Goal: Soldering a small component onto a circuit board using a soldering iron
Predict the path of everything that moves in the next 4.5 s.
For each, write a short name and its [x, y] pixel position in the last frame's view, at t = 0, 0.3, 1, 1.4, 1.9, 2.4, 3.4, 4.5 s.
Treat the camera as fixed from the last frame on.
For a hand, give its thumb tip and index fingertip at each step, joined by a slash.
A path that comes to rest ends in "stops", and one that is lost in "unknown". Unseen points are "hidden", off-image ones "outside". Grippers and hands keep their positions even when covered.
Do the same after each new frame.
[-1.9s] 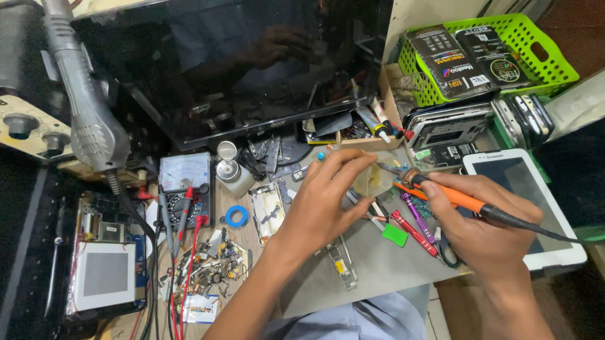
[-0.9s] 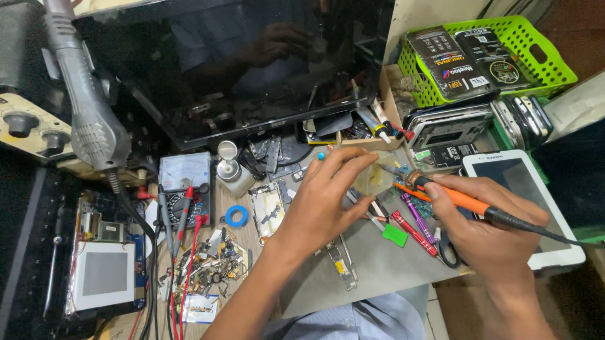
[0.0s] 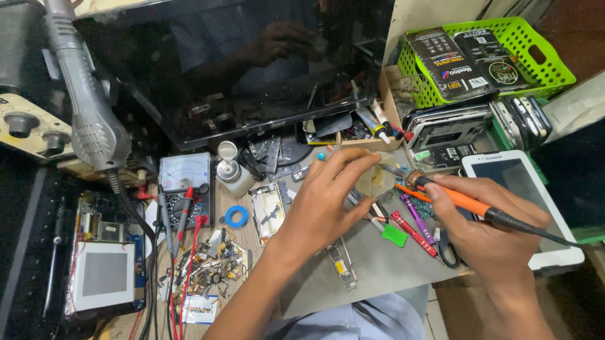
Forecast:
small clear plastic flux container: [374, 177] [375, 176] [376, 174] [375, 174] [377, 173] [378, 173] [386, 173] [386, 177]
right hand: [435, 181]/[440, 176] [434, 181]/[439, 177] [432, 185]/[439, 180] [433, 186]/[440, 182] [435, 185]/[441, 181] [434, 189]/[441, 184] [439, 187]/[453, 180] [438, 189]/[450, 180]

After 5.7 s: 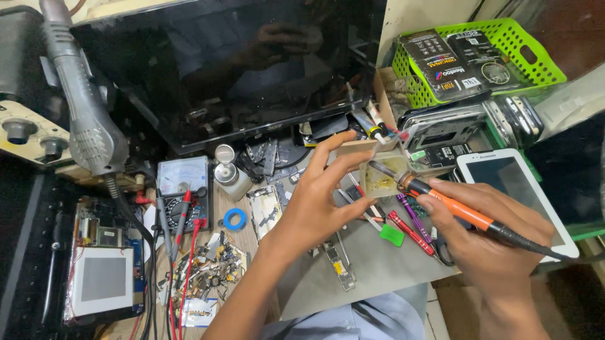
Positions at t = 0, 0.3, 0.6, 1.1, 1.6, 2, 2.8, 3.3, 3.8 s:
orange soldering iron: [455, 207] [453, 208] [452, 208] [450, 210] [451, 211] [459, 210] [465, 213] stops
right hand: [424, 190]/[439, 181] [424, 192]/[436, 183] [422, 193]/[436, 185] [421, 195]/[434, 188] [425, 196]/[437, 190] [433, 194]/[448, 185] [436, 197]/[452, 187] stops

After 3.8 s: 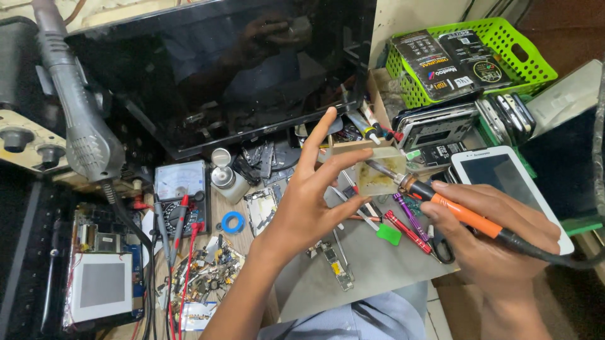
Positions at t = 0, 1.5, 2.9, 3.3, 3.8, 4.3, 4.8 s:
orange soldering iron: [457, 210] [446, 226] [467, 225] [469, 225] [470, 225] [464, 227] [458, 230]
right hand: [426, 199]/[443, 186] [420, 214]/[434, 208] [439, 210]/[451, 204] [442, 207]/[451, 202] [441, 205]/[452, 201] [436, 212]/[450, 205] [431, 214]/[444, 209]

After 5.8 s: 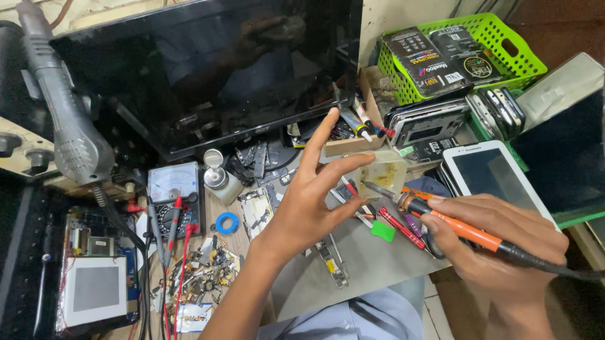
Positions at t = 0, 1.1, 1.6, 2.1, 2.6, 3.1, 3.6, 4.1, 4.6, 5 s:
orange soldering iron: [455, 226] [460, 222] [463, 222] [471, 221] [468, 221] [458, 225] [457, 224] [454, 220] [453, 223] [456, 225]
small clear plastic flux container: [383, 175] [381, 175] [380, 175] [376, 174] [374, 176] [373, 176] stops
right hand: [429, 209]/[440, 205] [434, 204]/[442, 200] [435, 202]/[444, 198] [447, 204]/[452, 197] [443, 198]/[451, 199] [437, 200]/[443, 203] [435, 200]/[443, 204] stops

